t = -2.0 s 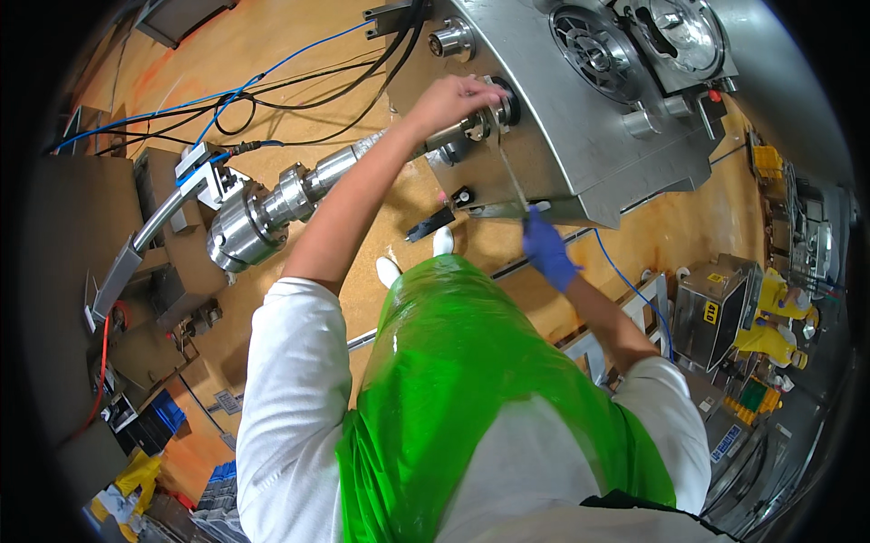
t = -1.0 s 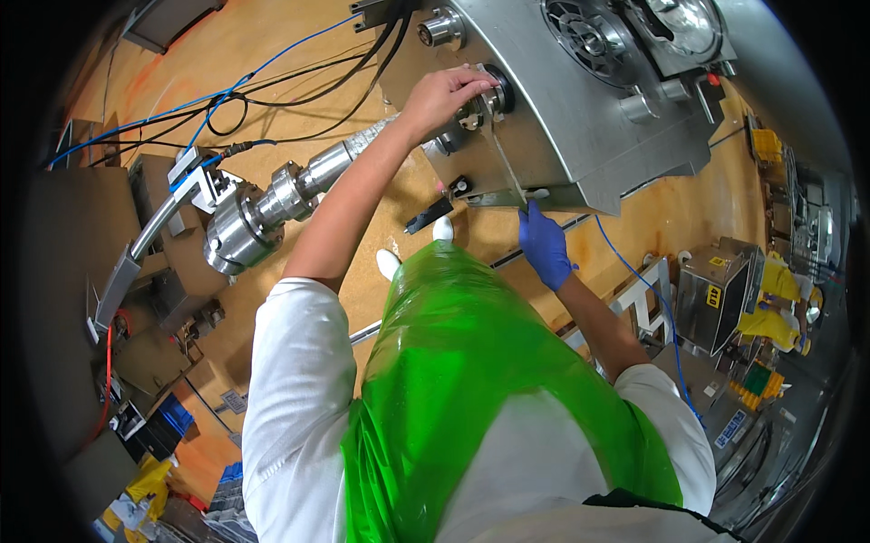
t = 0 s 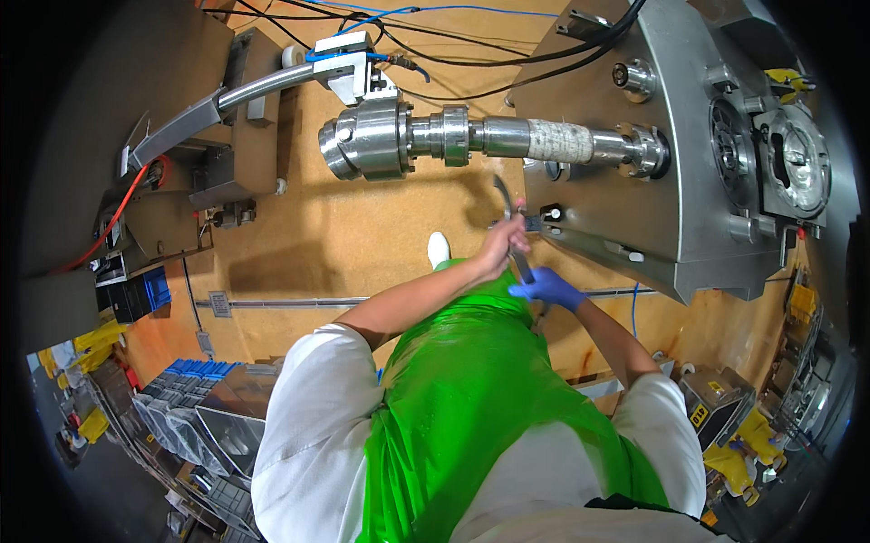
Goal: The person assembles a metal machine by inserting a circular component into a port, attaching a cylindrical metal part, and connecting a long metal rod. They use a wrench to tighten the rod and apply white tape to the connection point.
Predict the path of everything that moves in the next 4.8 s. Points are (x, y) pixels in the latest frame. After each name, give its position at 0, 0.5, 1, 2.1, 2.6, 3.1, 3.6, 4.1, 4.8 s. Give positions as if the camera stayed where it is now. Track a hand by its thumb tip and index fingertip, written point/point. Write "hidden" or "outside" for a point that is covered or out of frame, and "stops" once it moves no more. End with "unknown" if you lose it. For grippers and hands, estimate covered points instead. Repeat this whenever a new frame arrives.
long steel hook wrench: (515, 242) (452, 127) (446, 132) (452, 197) (458, 208) (523, 280) (710, 291) hidden hidden
left hand: (522, 217)/(524, 223) (459, 160)/(455, 158) (435, 180)/(429, 177) (466, 165)/(456, 180) (471, 175)/(464, 179) (524, 240)/(521, 261) (461, 242)/(468, 239) (399, 315)/(399, 309) (449, 411)/(457, 411)
right hand: (514, 288)/(527, 293) (454, 159)/(454, 160) (451, 177)/(451, 175) (436, 191)/(432, 188) (442, 200)/(438, 194) (516, 331)/(531, 329) (706, 304)/(699, 310) (698, 181)/(701, 179) (424, 318)/(407, 298)

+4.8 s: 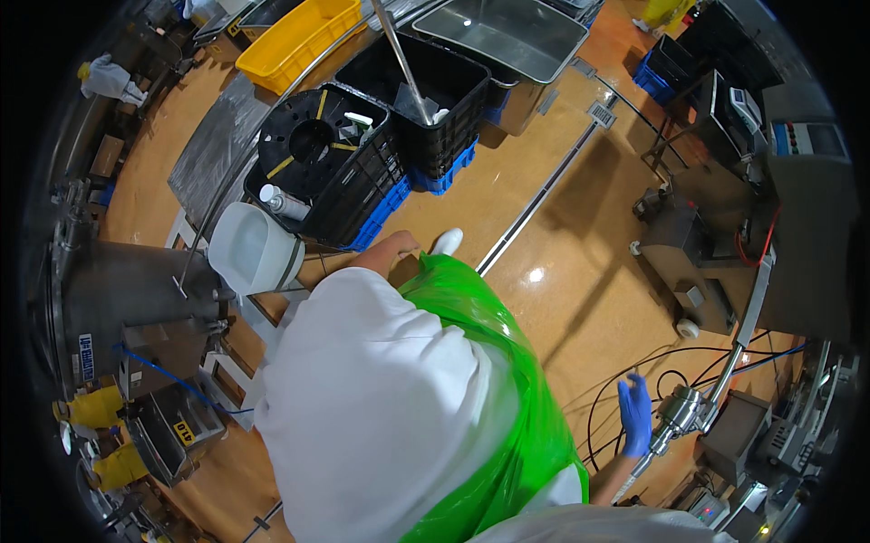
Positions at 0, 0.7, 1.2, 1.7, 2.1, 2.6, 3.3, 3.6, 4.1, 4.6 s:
long steel tube: (401, 57) (401, 57) (401, 57) (398, 36) (401, 4) outside outside outside outside outside
steel collar nut: hidden hidden (435, 107) (441, 120) (455, 6) outside outside outside (415, 57) (429, 65)
left hand: (421, 247)/(410, 251) (442, 118)/(441, 117) (450, 124)/(443, 125) (410, 55)/(394, 64) (419, 39)/(414, 43) (447, 53)/(440, 53) (443, 57)/(434, 58) (445, 53)/(438, 55) (423, 0)/outside outside
right hand: (621, 386)/(631, 381) (519, 155)/(524, 152) (440, 101)/(445, 106) (441, 116)/(445, 120) (464, 2)/(459, 7) outside outside outside (421, 38)/(424, 49) (438, 55)/(449, 63)

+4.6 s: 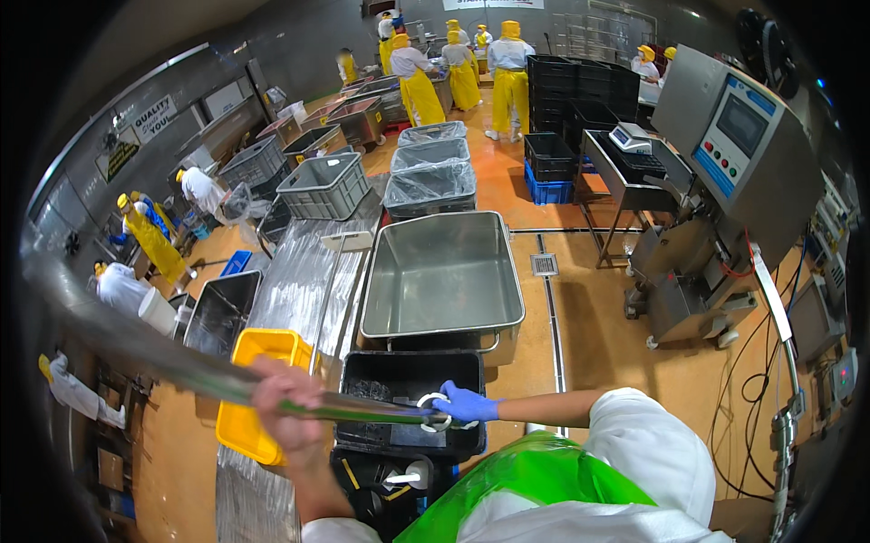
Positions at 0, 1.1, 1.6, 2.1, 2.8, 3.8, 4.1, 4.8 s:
long steel tube: (258, 390) (733, 286) (720, 296) (734, 311) (737, 322) (734, 333) (734, 332) (736, 340)
steel collar nut: (435, 413) (749, 365) (773, 394) (774, 415) (769, 405) (770, 427) stops
left hand: (276, 377)/(282, 379) (670, 172)/(665, 178) (651, 225)/(656, 237) (679, 248)/(680, 250) (681, 254)/(678, 256) (670, 259)/(668, 262) stops
right hand: (437, 400)/(448, 393) (758, 377)/(750, 360) (779, 401)/(774, 390) (779, 416)/(774, 410) (774, 410)/(771, 400) (770, 435)/(772, 423) (774, 432)/(768, 429) (766, 440)/(771, 421)

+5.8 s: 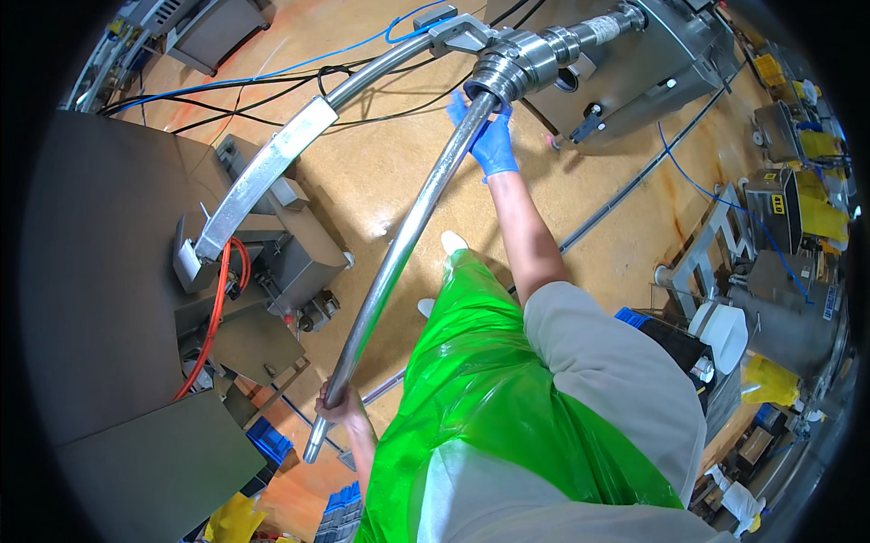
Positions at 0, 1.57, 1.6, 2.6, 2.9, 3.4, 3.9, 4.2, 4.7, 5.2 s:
long steel tube: (394, 261) (392, 258) (393, 258) (389, 261) (387, 264) (363, 300) (335, 423) stops
white plastic cylindrical sleeve: hidden hidden hidden hidden hidden hidden hidden (584, 428) (584, 428) (567, 391)
left hand: (318, 399)/(321, 398) (308, 396)/(312, 396) (305, 397)/(310, 397) (303, 405)/(308, 405) (303, 403)/(307, 403) (315, 390)/(321, 378) (393, 467)/(392, 476) (474, 485)/(477, 482) (566, 446)/(570, 445) (574, 392)/(577, 387)
right hand: (515, 96)/(469, 92) (518, 85)/(470, 84) (522, 91)/(472, 87) (499, 79)/(489, 80) (508, 80)/(485, 81) (443, 156)/(445, 119) (388, 454)/(370, 488) (478, 473)/(476, 499) (507, 457)/(496, 458) (507, 422)/(498, 422)

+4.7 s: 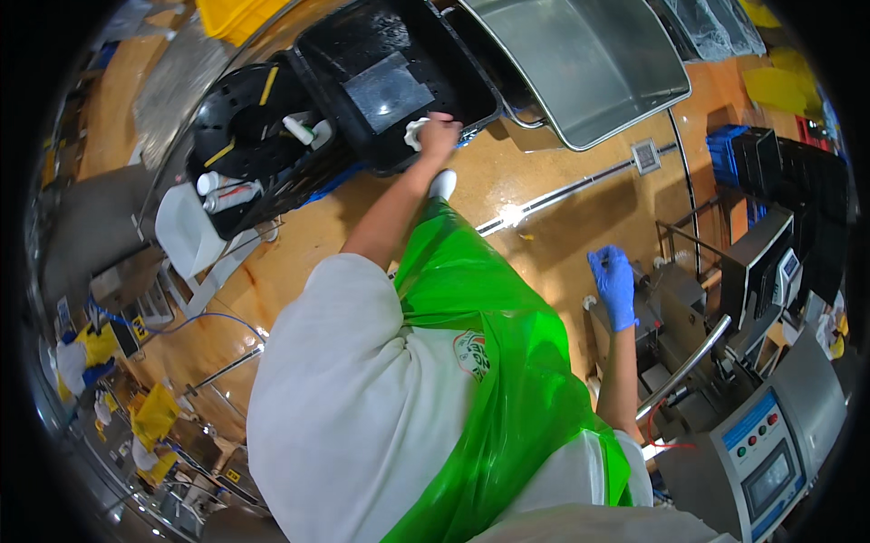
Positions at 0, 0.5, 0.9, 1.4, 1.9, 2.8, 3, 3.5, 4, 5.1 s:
white plastic cylindrical sleeve: (417, 133) (416, 147) (512, 117) (756, 321) (771, 306) (772, 311) (791, 313) (785, 323) (782, 337) (785, 319)
left hand: (460, 129)/(450, 121) (409, 149)/(402, 150) (502, 111)/(507, 102) (749, 325)/(751, 301) (778, 312)/(778, 297) (779, 308)/(802, 316) (780, 316)/(807, 314) (786, 329)/(804, 317) (780, 343)/(807, 332) (789, 320)/(787, 317)
right hand: (591, 257)/(601, 260) (569, 293)/(576, 293) (590, 170)/(606, 152) (758, 334)/(754, 307) (766, 309)/(766, 306) (752, 299)/(761, 296) (765, 311)/(761, 305) (788, 342)/(775, 332) (775, 367)/(782, 339) (788, 326)/(784, 339)

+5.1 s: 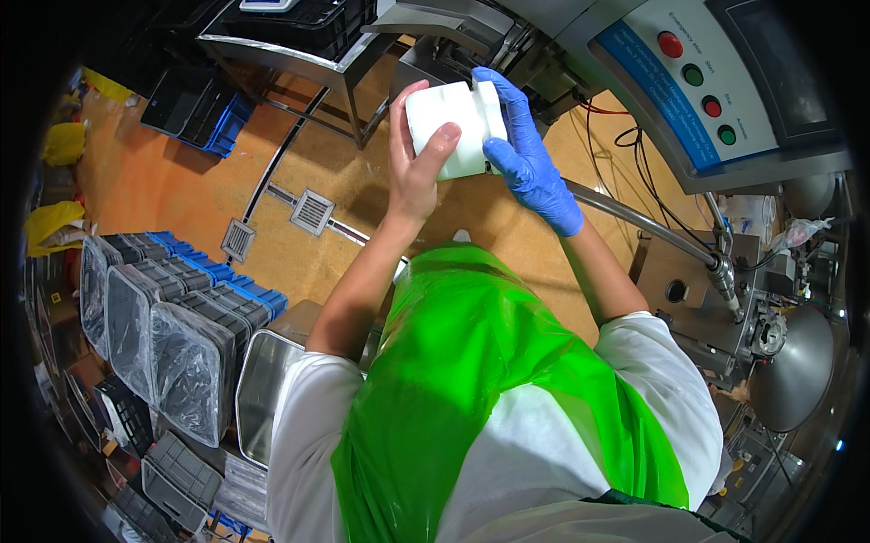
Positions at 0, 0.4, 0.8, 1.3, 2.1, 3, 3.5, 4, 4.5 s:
long steel tube: (625, 214) (625, 214) (624, 210) (639, 211) (639, 211) (622, 185) (637, 148) (650, 165) (660, 180)
white plastic cylindrical sleeve: (455, 130) (415, 141) (501, 162) (505, 161) (448, 145) (520, 129) (546, 69) hidden hidden
left hand: (457, 129)/(426, 85) (411, 134)/(399, 125) (511, 159)/(476, 148) (509, 151)/(479, 140) (445, 127)/(437, 129) (532, 128)/(505, 126) (551, 60)/(525, 72) (534, 156)/(529, 148) (587, 178)/(585, 166)
right hand: (484, 145)/(485, 75) (527, 185)/(542, 126) (551, 189)/(558, 183) (544, 184)/(551, 153) (509, 152)/(510, 106) (564, 161)/(575, 155) (578, 107)/(589, 101) (595, 120)/(615, 107) (687, 263)/(675, 259)

